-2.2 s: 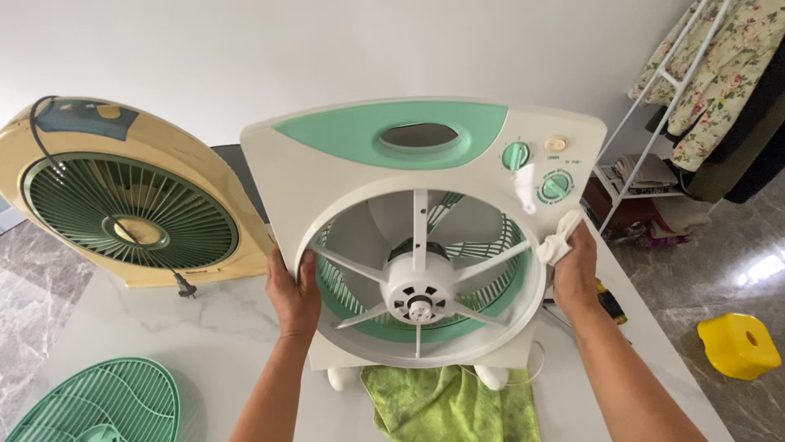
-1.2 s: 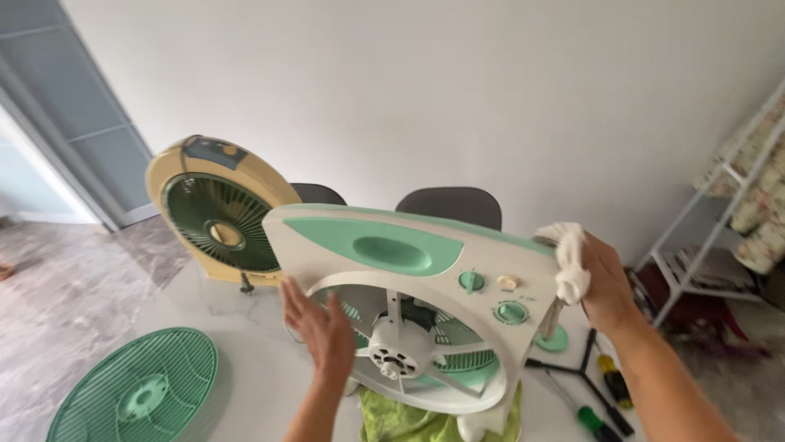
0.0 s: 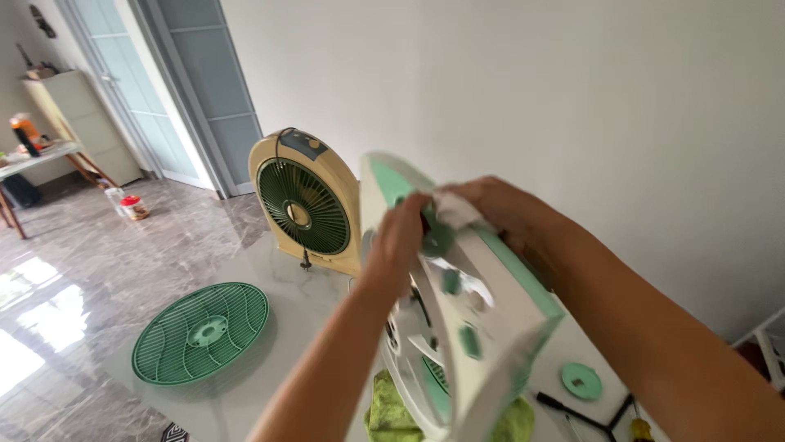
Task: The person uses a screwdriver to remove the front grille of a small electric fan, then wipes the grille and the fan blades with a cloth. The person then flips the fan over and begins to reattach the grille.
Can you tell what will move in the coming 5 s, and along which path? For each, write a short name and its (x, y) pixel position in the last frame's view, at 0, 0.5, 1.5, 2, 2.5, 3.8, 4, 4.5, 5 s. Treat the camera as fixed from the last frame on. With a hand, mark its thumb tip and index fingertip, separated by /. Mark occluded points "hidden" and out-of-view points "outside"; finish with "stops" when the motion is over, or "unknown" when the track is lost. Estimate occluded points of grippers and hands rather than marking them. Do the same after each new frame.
mint green and white box fan: (448, 313) (367, 316) (363, 304) (416, 314) (412, 303) (455, 375) stops
white cloth: (455, 210) (376, 273) (449, 302) (536, 363) (521, 378) outside outside outside outside
left hand: (417, 195)/(435, 207) (414, 196)/(420, 210) (399, 220)/(384, 217) (317, 309)/(327, 293) (305, 306)/(326, 299) (387, 314)/(396, 340) (387, 317)/(399, 344) (389, 319)/(396, 347) (381, 332)/(386, 349)
right hand: (433, 191)/(425, 212) (421, 204)/(418, 208) (502, 260)/(523, 262) (549, 311)/(554, 304) (544, 308)/(533, 316) (551, 364)/(547, 395) (549, 367)/(544, 395) (550, 371)/(547, 398) (565, 399)/(583, 415)

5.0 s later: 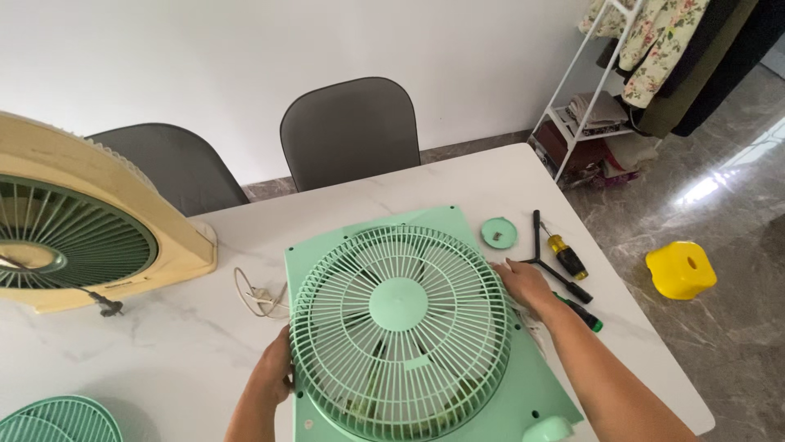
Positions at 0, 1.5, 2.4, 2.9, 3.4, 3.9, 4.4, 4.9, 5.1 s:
green-handled screwdriver: (579, 313) (561, 308) (602, 288) (584, 313) (570, 331) (570, 327) (573, 333) (602, 419) (593, 421)
left hand: (290, 326)/(307, 335) (512, 337)/(500, 311) (532, 357)/(514, 316) (529, 358)/(514, 316) (529, 359)/(514, 317) (530, 358)/(513, 316) (531, 437)/(495, 345) (516, 441)/(494, 352) (516, 439)/(494, 351)
right hand: (494, 265)/(506, 264) (573, 327)/(579, 306) (595, 285)/(601, 280) (573, 319)/(582, 304) (561, 343)/(565, 323) (561, 338)/(563, 319) (566, 339)/(570, 319) (595, 418)/(603, 400) (586, 422)/(597, 404)

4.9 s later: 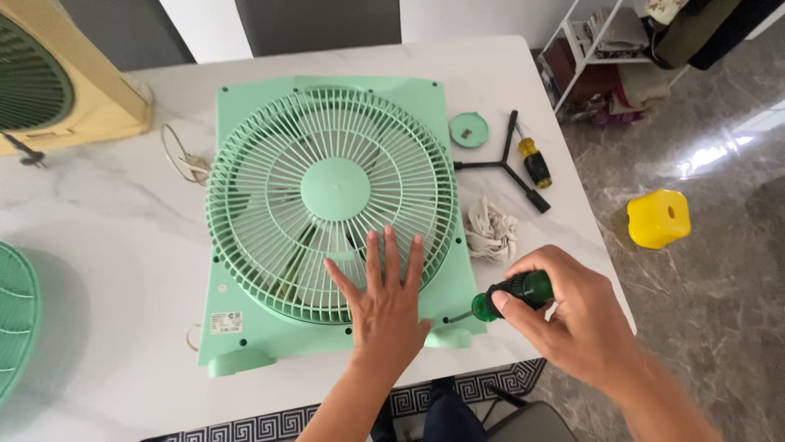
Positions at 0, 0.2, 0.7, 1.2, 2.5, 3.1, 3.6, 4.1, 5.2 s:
green-handled screwdriver: (505, 297) (498, 300) (486, 303) (484, 311) (484, 298) (485, 296) (476, 305) (470, 306) (468, 312)
left hand: (427, 326)/(419, 236) (427, 323)/(418, 234) (428, 318)/(422, 231) (417, 305)/(422, 235) (466, 322)/(470, 296) (468, 323)/(467, 296) (464, 327)/(468, 293) (464, 329)/(457, 303) (429, 305)/(448, 292)
right hand: (498, 295)/(512, 280) (490, 301)/(506, 285) (479, 307)/(491, 290) (477, 317)/(489, 302) (473, 313)/(490, 283) (472, 309)/(483, 283) (469, 320)/(472, 289) (458, 315)/(468, 284) (479, 301)/(490, 272)

